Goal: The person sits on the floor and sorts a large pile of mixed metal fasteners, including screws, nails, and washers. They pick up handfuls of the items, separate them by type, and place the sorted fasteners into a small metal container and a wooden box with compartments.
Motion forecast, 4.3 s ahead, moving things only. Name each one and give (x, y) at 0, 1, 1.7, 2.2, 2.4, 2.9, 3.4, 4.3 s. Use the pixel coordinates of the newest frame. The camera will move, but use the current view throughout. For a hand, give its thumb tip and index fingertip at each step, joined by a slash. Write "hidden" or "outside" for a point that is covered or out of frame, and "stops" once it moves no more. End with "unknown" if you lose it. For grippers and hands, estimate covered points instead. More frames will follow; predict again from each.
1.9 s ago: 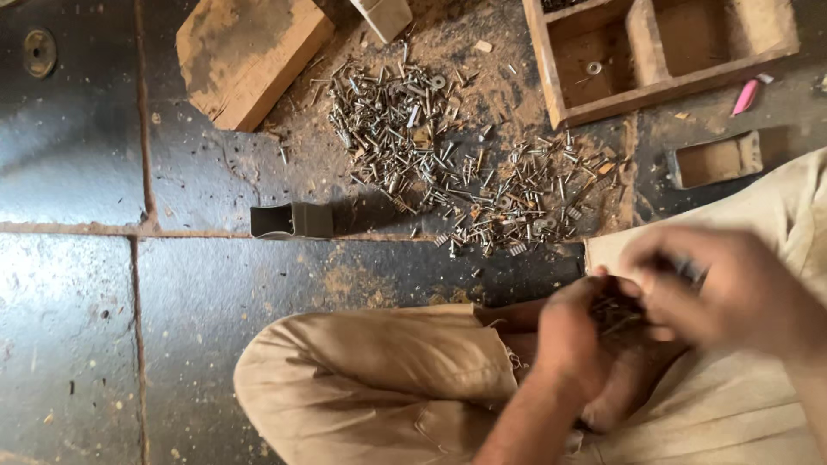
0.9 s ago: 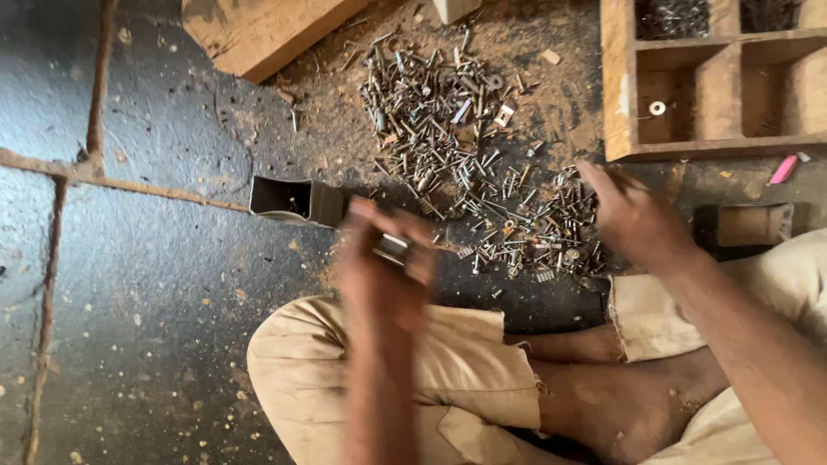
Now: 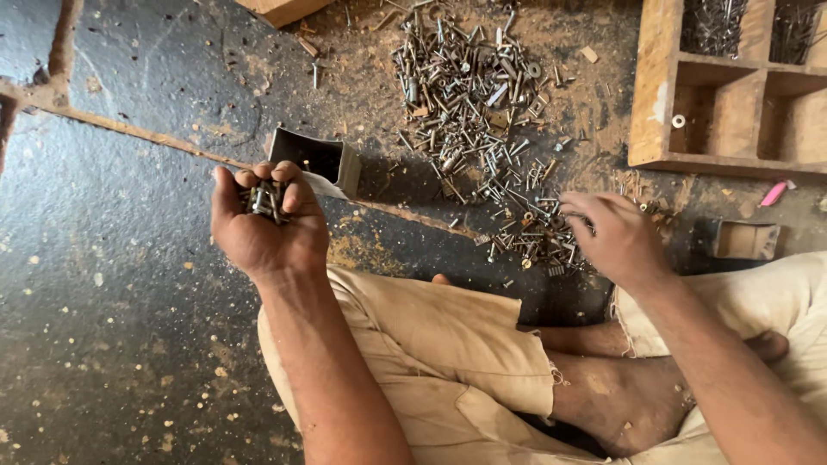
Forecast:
small heap of mixed fasteners: (540, 235) (540, 235) (540, 235) (565, 235) (578, 237) (583, 239) (575, 225) (575, 225)
right hand: (567, 220)/(565, 199) (575, 222)/(580, 201) (577, 224)/(583, 208) (501, 231)/(482, 216) (449, 246)/(428, 245) (587, 251)/(556, 239) (557, 171)/(551, 154) (497, 211)/(473, 200)

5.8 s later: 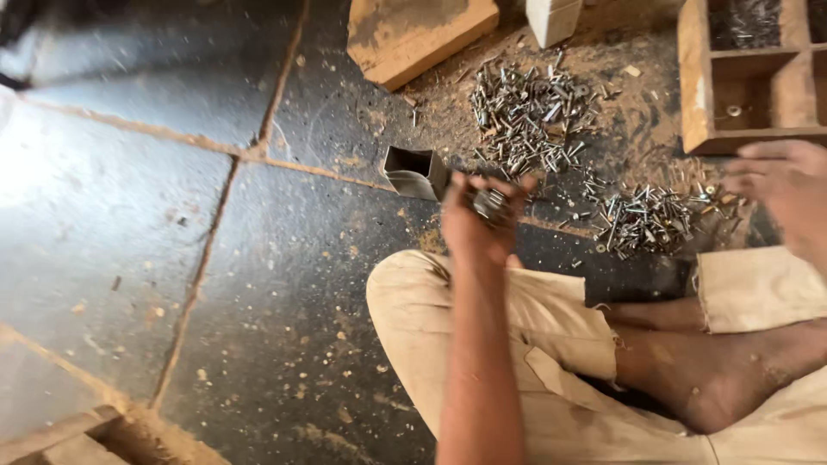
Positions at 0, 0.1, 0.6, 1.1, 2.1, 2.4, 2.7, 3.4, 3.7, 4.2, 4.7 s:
handful of dark screws: (490, 204) (564, 249) (696, 377) (640, 364) hidden hidden hidden hidden hidden hidden hidden
left hand: (455, 181)/(475, 183) (534, 223)/(557, 227) (684, 352)/(723, 361) (622, 302)/(633, 336) (419, 92)/(404, 116) (416, 93)/(401, 118) (412, 96)/(398, 118) (411, 87)/(400, 94) (348, 122)/(342, 112) (343, 191)/(340, 202) (368, 149)/(358, 144)
right hand: (754, 171)/(745, 158) (779, 205)/(769, 187) (687, 425)/(656, 374) (569, 276)/(557, 249) (511, 266)/(513, 260) (516, 246)/(503, 241) (504, 234)/(509, 233) (501, 239)/(508, 235) (511, 261)/(499, 246) (499, 263)/(500, 255) (496, 266)/(498, 248)

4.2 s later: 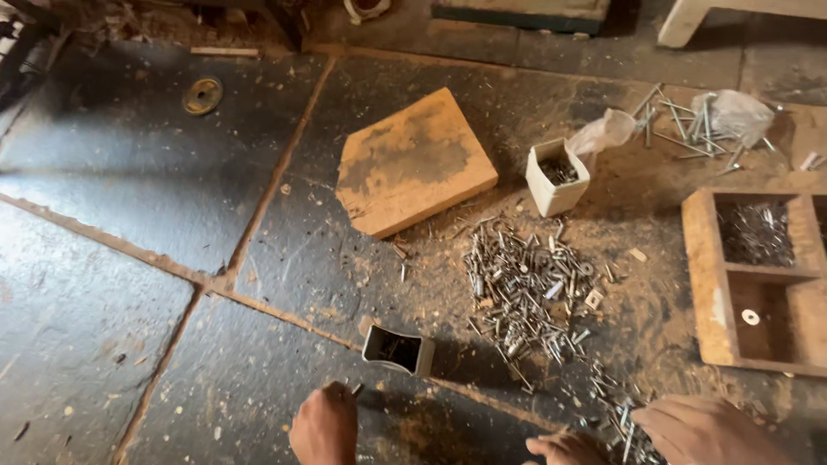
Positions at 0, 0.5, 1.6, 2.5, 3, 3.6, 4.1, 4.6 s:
left hand: (347, 389)/(344, 399) (373, 361)/(362, 354) outside outside outside (496, 444)/(486, 439) (515, 447)/(499, 441) (515, 435)/(498, 420)
right hand: (529, 455)/(529, 435) outside/(525, 437) outside (782, 435)/(764, 406) (599, 458)/(602, 455) (594, 422)/(597, 422) (616, 428)/(597, 422) (513, 364)/(496, 351)

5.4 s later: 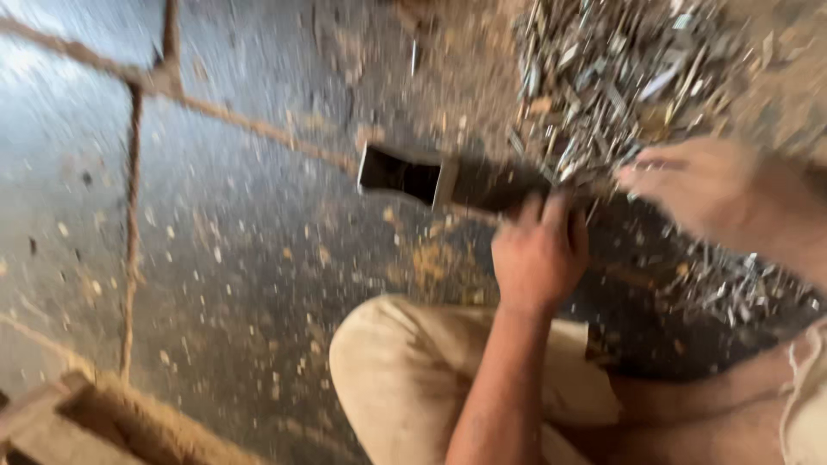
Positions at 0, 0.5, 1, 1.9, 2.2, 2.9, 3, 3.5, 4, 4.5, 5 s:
left hand: (581, 215)/(567, 196) (616, 247)/(591, 187) (601, 231)/(583, 171) (585, 197)/(574, 186) (592, 209)/(586, 181) (581, 257)/(566, 252) (554, 269)/(543, 268) (560, 191)/(567, 170) (545, 187)/(541, 193) (561, 158)/(548, 151) (590, 112)/(582, 123)
right hand: (652, 186)/(627, 171) (662, 186)/(660, 165) (650, 171)/(640, 154) (650, 124)/(647, 117) (657, 111)/(657, 95) (546, 169)/(546, 146) (532, 159)/(535, 134) (732, 135)/(731, 117) (568, 138)/(566, 125) (638, 154)/(631, 125) outside

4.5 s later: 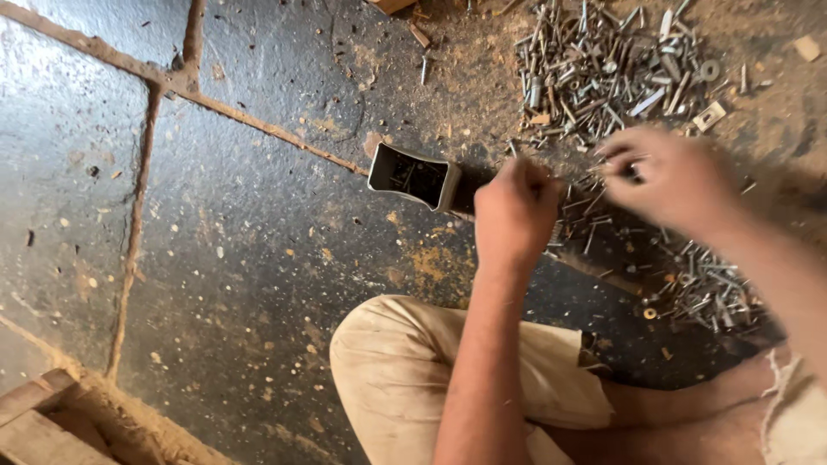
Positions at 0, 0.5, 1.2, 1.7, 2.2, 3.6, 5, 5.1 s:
flat dark metal piece: hidden hidden (667, 157) (716, 115) hidden (792, 16) stops
handful of washers and small fittings: hidden hidden hidden (649, 286) (601, 255) (646, 242) (611, 247) (613, 254)
left hand: (551, 178)/(539, 170) (577, 136)/(569, 145) (557, 170)/(557, 190) (643, 288)/(660, 288) (628, 243)/(624, 249) (657, 225)/(673, 235) (605, 203)/(629, 238) (606, 202)/(631, 236)
right hand: (618, 177)/(613, 150) (792, 142)/(788, 127) (727, 139)/(712, 133) (738, 120)/(745, 107) (723, 127)/(739, 115) (762, 153)/(755, 117) (761, 125)/(747, 90) (734, 119)/(731, 81)

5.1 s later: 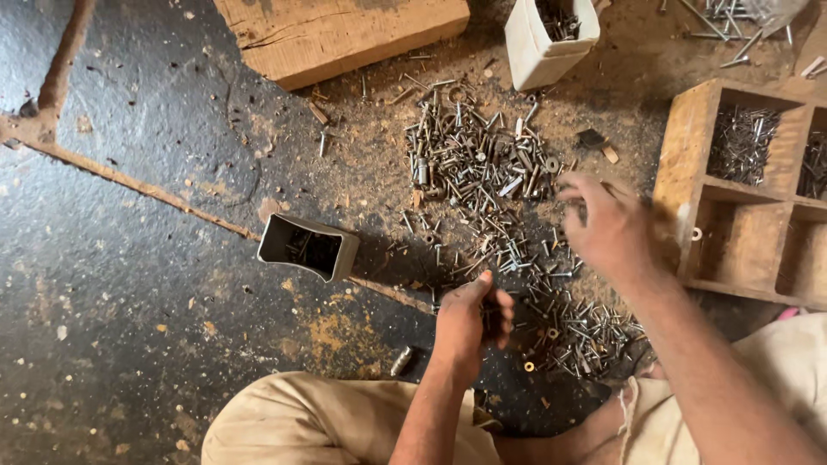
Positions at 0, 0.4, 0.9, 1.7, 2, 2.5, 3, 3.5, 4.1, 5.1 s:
handful of washers and small fittings: (490, 318) (491, 313) (493, 316) (489, 323) (490, 317) (490, 298) (493, 308) (489, 306) hidden (494, 301)
left hand: (482, 272)/(503, 301) (481, 270)/(506, 295) (488, 273)/(507, 297) (483, 276)/(506, 299) (480, 274)/(501, 296) (466, 268)/(492, 280) (474, 269)/(502, 286) (464, 269)/(491, 284) (463, 262)/(490, 275) (478, 259)/(507, 282)
right hand: (567, 208)/(561, 180) (562, 199)/(580, 169) (548, 169)/(558, 136) (505, 214)/(507, 191) (497, 219)/(497, 194) (490, 294)/(485, 259) (522, 240)/(527, 218) (444, 251)/(450, 218) (440, 223)/(446, 194) (561, 217)/(567, 200)

